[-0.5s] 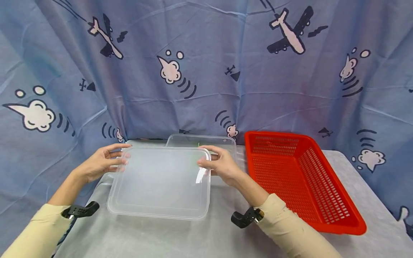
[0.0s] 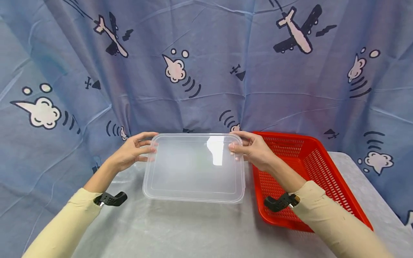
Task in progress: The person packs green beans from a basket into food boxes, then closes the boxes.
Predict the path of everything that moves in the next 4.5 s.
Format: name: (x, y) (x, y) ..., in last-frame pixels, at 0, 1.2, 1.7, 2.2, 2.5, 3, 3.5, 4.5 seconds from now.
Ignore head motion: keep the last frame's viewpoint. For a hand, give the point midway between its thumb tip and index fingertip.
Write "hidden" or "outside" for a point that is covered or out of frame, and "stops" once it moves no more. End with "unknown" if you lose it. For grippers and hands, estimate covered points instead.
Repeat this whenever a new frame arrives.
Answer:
translucent plastic box lid: (194, 166) (202, 148) (210, 138) (212, 139) (210, 140) (212, 141) (212, 146) (204, 145)
left hand: (164, 142) (167, 129) (175, 142) (176, 143) (174, 141) (176, 143) (173, 146) (166, 140)
right hand: (236, 141) (255, 141) (262, 135) (264, 141) (258, 147) (260, 147) (264, 147) (253, 144)

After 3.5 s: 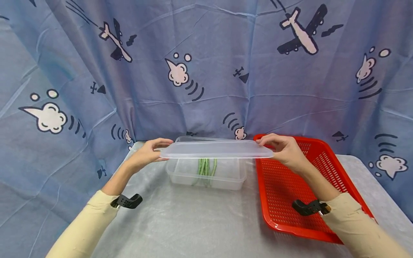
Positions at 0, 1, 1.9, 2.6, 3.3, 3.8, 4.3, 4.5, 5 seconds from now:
translucent plastic box lid: (215, 149) (207, 149) (204, 150) (205, 152) (200, 151) (203, 158) (204, 158) stops
left hand: (176, 149) (169, 143) (173, 143) (175, 145) (174, 145) (178, 150) stops
right hand: (268, 150) (257, 147) (253, 147) (248, 149) (242, 145) (244, 153) stops

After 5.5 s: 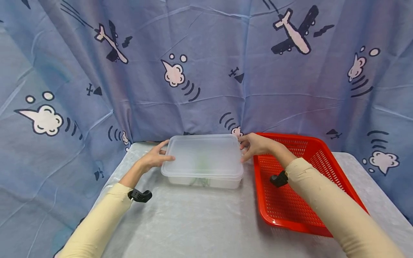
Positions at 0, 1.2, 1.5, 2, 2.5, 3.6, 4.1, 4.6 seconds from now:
right hand: (246, 151) (247, 147) (252, 146) (248, 147) (245, 140) (243, 144) (242, 145) (244, 155)

